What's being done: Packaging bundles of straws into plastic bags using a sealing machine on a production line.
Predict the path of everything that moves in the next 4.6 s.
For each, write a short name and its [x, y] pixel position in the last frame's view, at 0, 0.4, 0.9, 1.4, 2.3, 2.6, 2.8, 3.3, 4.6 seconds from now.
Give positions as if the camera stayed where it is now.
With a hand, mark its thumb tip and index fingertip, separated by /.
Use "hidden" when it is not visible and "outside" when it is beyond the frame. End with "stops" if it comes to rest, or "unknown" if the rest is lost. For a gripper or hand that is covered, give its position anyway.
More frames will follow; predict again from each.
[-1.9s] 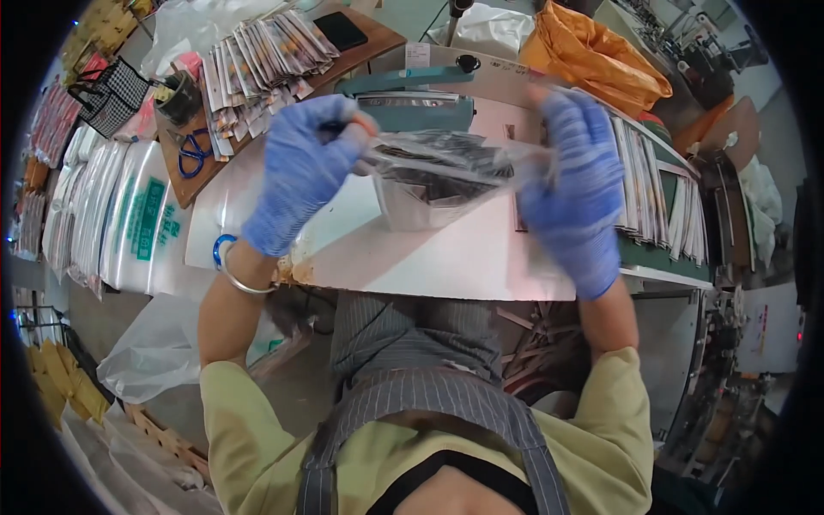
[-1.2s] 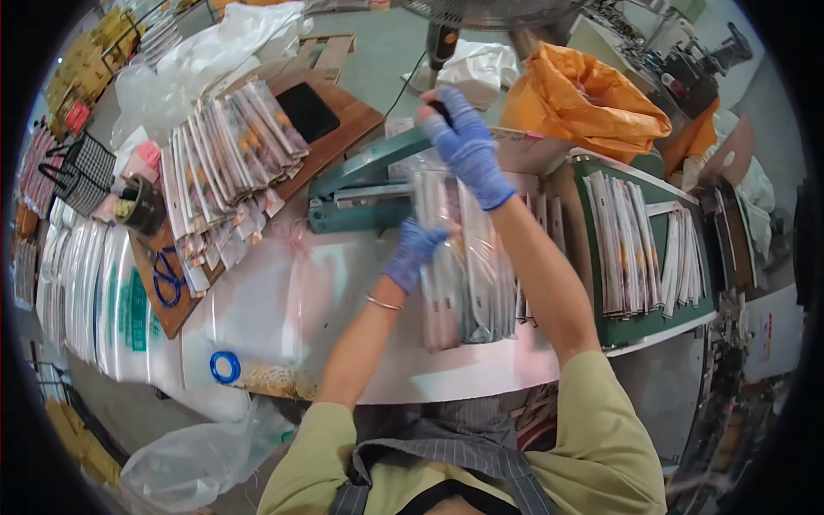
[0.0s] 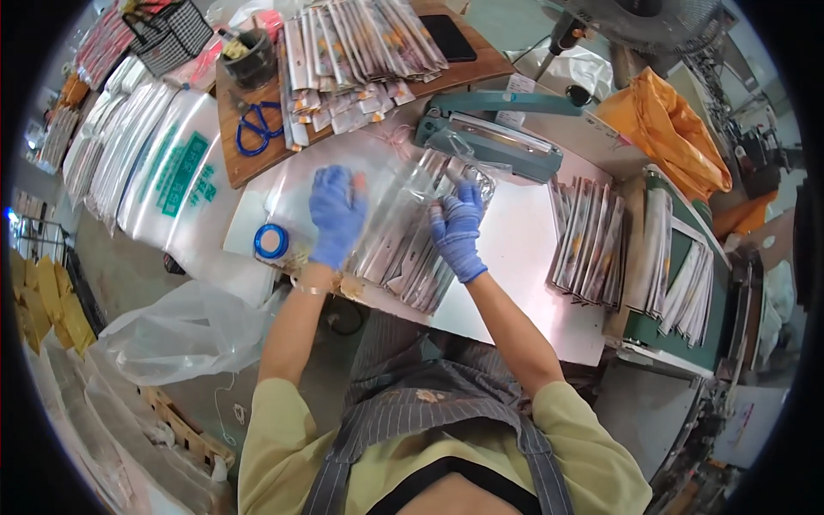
bagged bundle of wrapped straws: [409, 234] [441, 226] [431, 217] stops
bundle of wrapped straws: [588, 242] [588, 242] [640, 271] [551, 236] [550, 240] [539, 241] [497, 328] [443, 337] [555, 247]
small clear plastic bag: hidden hidden hidden hidden hidden hidden hidden [404, 236] [597, 258]
left hand: [362, 180]/[356, 180] [417, 199]/[416, 188] [630, 218]/[634, 202] [566, 188]/[551, 182] [578, 175]/[590, 195] [549, 291]/[560, 192] [514, 296]/[527, 283] [409, 274]/[420, 259] [550, 191]/[555, 192]
right hand: [438, 207]/[443, 202] [506, 223]/[528, 208] [679, 258]/[685, 261] [607, 211]/[616, 220] [582, 294]/[622, 205] [563, 287]/[600, 208] [534, 260]/[515, 209] [420, 253]/[408, 235] [655, 277]/[667, 273]

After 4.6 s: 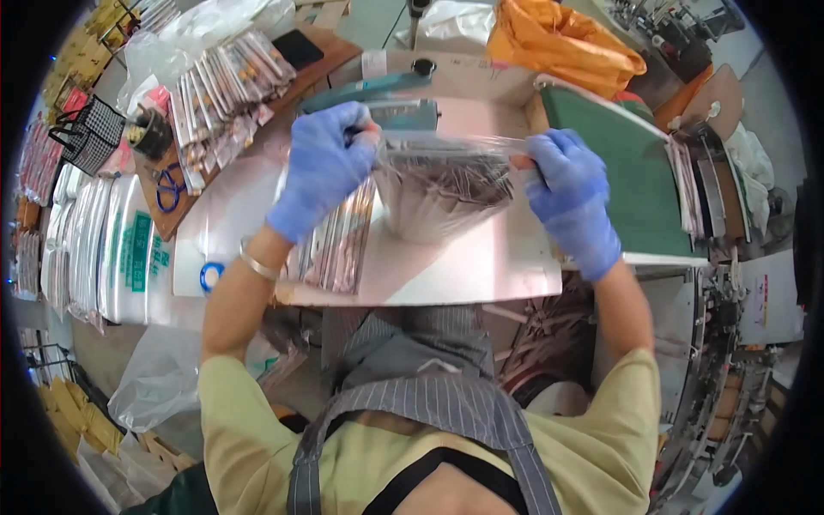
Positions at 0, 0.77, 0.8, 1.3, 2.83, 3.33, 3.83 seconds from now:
bagged bundle of wrapped straws: [332, 247] [332, 247] [332, 247] [332, 247] [168, 451] [211, 439] [170, 434]
bundle of wrapped straws: [440, 187] [380, 186] [369, 190] [367, 197] [160, 427] [188, 413] [166, 421]
teal heat sealer: [384, 108] [363, 109] [368, 110] [376, 120] [374, 113] stops
large clear plastic sack: [157, 376] [157, 376] [157, 376] [157, 376] [180, 422] [197, 411] [178, 414]
small clear plastic bag: [444, 174] [380, 180] [369, 184] [365, 192] [160, 427] [188, 413] [166, 421]
left hand: [373, 134]/[379, 132] [376, 149]/[373, 149] [366, 151]/[358, 150] [350, 191]/[306, 173] [195, 433]/[190, 423] [191, 456]/[166, 431] [170, 459]/[149, 441]
right hand: [532, 169]/[538, 157] [410, 52]/[408, 48] [423, 64]/[420, 61] [444, 84]/[443, 78] [185, 435]/[155, 405] [210, 421]/[180, 394] [192, 430]/[168, 418]

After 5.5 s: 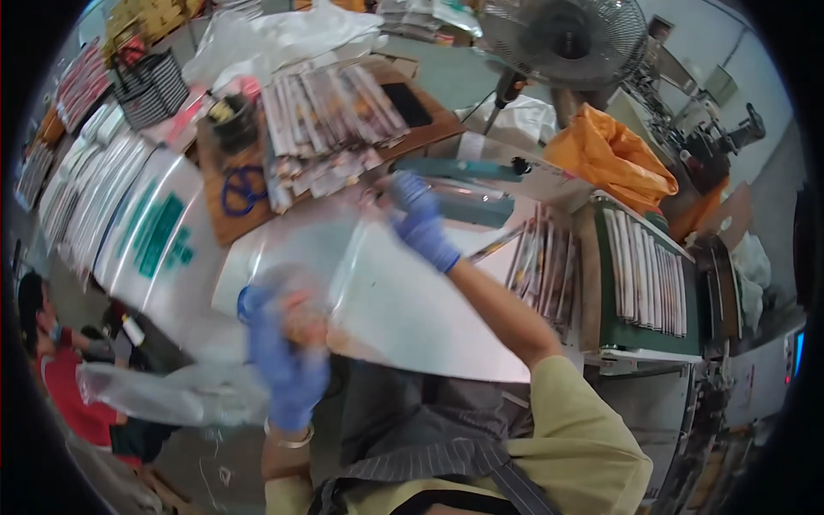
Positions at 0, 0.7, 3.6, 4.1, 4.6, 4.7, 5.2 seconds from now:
bundle of wrapped straws: [543, 270] [543, 270] [537, 263] [528, 246] [545, 288] [532, 302] [561, 266]
white label strip: [471, 145] [493, 133] [470, 148] stops
left hand: [322, 321]/[303, 297] [483, 162]/[476, 165] [490, 299]/[484, 277] [546, 259]/[532, 255] [569, 258]/[534, 242] [548, 264]/[519, 252] [531, 311]/[538, 209]
right hand: [382, 205]/[382, 184] [498, 110]/[500, 108] [634, 308]/[644, 301] [566, 267]/[572, 252] [578, 272]/[562, 272] [561, 271]/[545, 277] [559, 300]/[570, 266]

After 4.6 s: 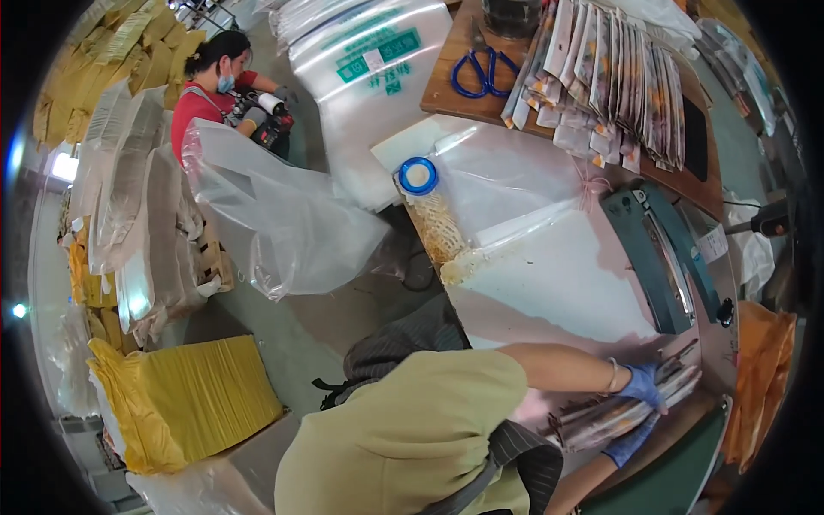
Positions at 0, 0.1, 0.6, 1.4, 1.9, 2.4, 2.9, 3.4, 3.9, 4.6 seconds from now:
bundle of wrapped straws: [624, 406] [606, 404] [651, 417] [507, 403] [505, 394] [483, 373] [502, 384] [490, 377] [544, 385] [538, 372]
small clear plastic bag: hidden hidden hidden [502, 189] [500, 191] [533, 230] [534, 246] [524, 251] [575, 297] [549, 359]
left hand: [661, 418]/[663, 369] [647, 404]/[647, 362] [593, 437]/[697, 370] [531, 307]/[537, 295] [499, 197]/[501, 186] [542, 269]/[532, 262] [507, 246]/[513, 216] [493, 317]/[520, 300] [543, 360]/[569, 340] [476, 397]/[499, 428]
right hand: [651, 426]/[646, 410] [646, 410]/[635, 397] [617, 432]/[654, 420] [575, 355]/[562, 344] [571, 341]/[556, 333] [534, 289]/[522, 295] [545, 305]/[539, 308] [535, 303]/[534, 287] [579, 376]/[577, 365] [498, 440]/[527, 429]

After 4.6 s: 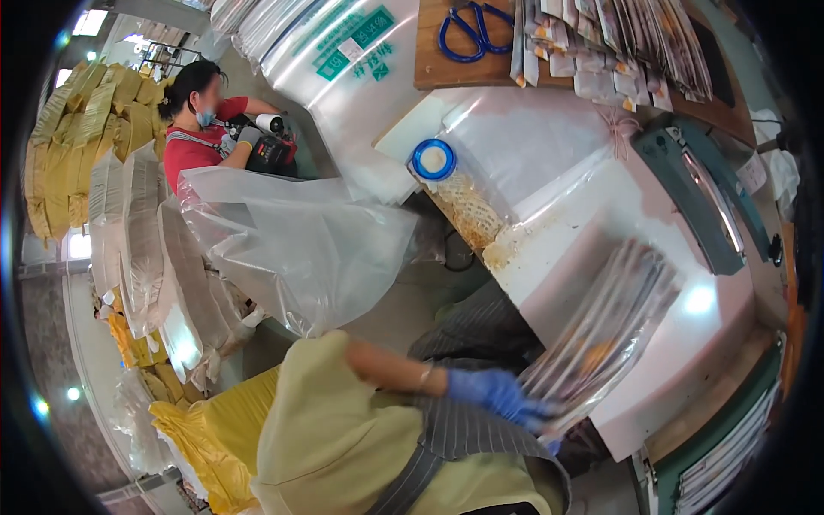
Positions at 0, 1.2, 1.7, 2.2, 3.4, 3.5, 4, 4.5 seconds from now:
bundle of wrapped straws: [603, 337] [610, 246] stops
bundle of wrapped straws: hidden [711, 362] [711, 362] [711, 362] [683, 363] [681, 353] [734, 396] [713, 386]
small clear plastic bag: [612, 322] [599, 250] stops
left hand: [545, 380]/[574, 409] [319, 166]/[294, 153] [323, 163]/[300, 150] [587, 229]/[611, 206] [713, 314]/[709, 263] [725, 352]/[722, 285] [721, 421]/[778, 334] [681, 424]/[761, 368]
right hand: [573, 415]/[600, 397] [610, 386]/[610, 381] [609, 388]/[609, 382] [694, 451]/[711, 452] [722, 342]/[713, 341] [722, 355]/[712, 345] [735, 417]/[738, 401] [725, 438]/[735, 420]

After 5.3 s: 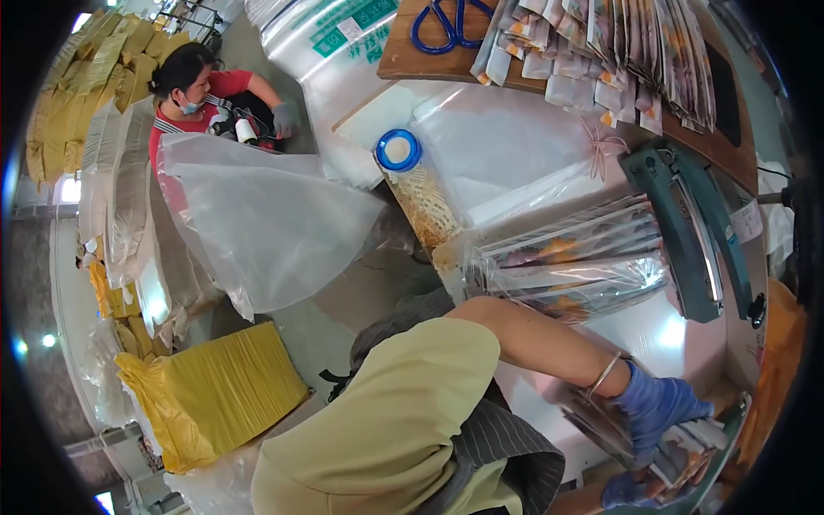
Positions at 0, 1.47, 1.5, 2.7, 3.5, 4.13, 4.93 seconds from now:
bundle of wrapped straws: [650, 438] [545, 399] [546, 396] [490, 397] [472, 413] [525, 418] outside
small clear plastic bag: hidden [518, 170] [518, 167] [566, 240] [552, 302] [555, 392] [646, 469]
left hand: [631, 468]/[693, 427] [476, 163]/[475, 149] [476, 166]/[476, 151] [554, 264]/[554, 257] [497, 340]/[534, 343] [491, 383]/[490, 380] [692, 463]/[690, 462]
right hand: [686, 471]/[710, 454] [624, 355]/[614, 343] [623, 355]/[614, 345] [542, 299]/[535, 296] [553, 316]/[574, 282] [530, 427]/[567, 395] [662, 493]/[674, 504]

